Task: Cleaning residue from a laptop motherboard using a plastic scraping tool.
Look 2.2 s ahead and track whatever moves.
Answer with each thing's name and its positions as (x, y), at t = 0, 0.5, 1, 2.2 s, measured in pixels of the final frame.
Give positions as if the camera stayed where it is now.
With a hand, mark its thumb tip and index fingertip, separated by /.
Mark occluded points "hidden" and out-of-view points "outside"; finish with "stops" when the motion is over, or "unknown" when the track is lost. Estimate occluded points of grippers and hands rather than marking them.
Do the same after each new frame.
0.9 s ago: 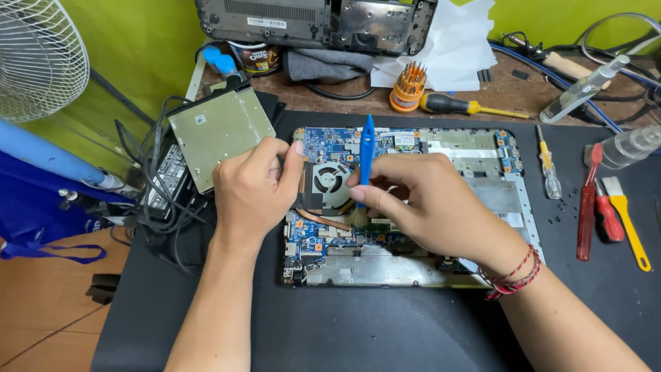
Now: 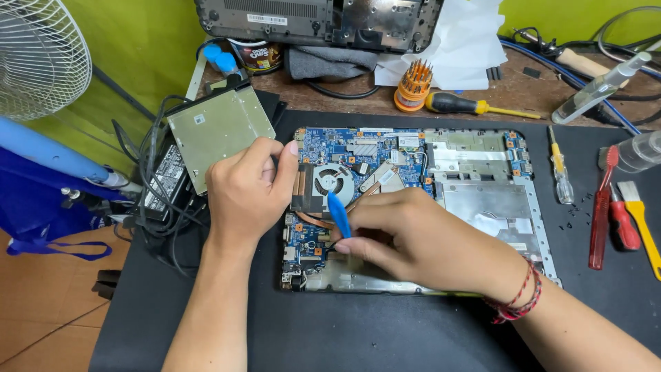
blue-handled cleaning brush: (342, 222) (356, 207) (353, 221) (333, 259)
right hand: (339, 249)/(354, 254) (345, 234)/(362, 246) (338, 241)/(332, 241) (326, 263)/(314, 259)

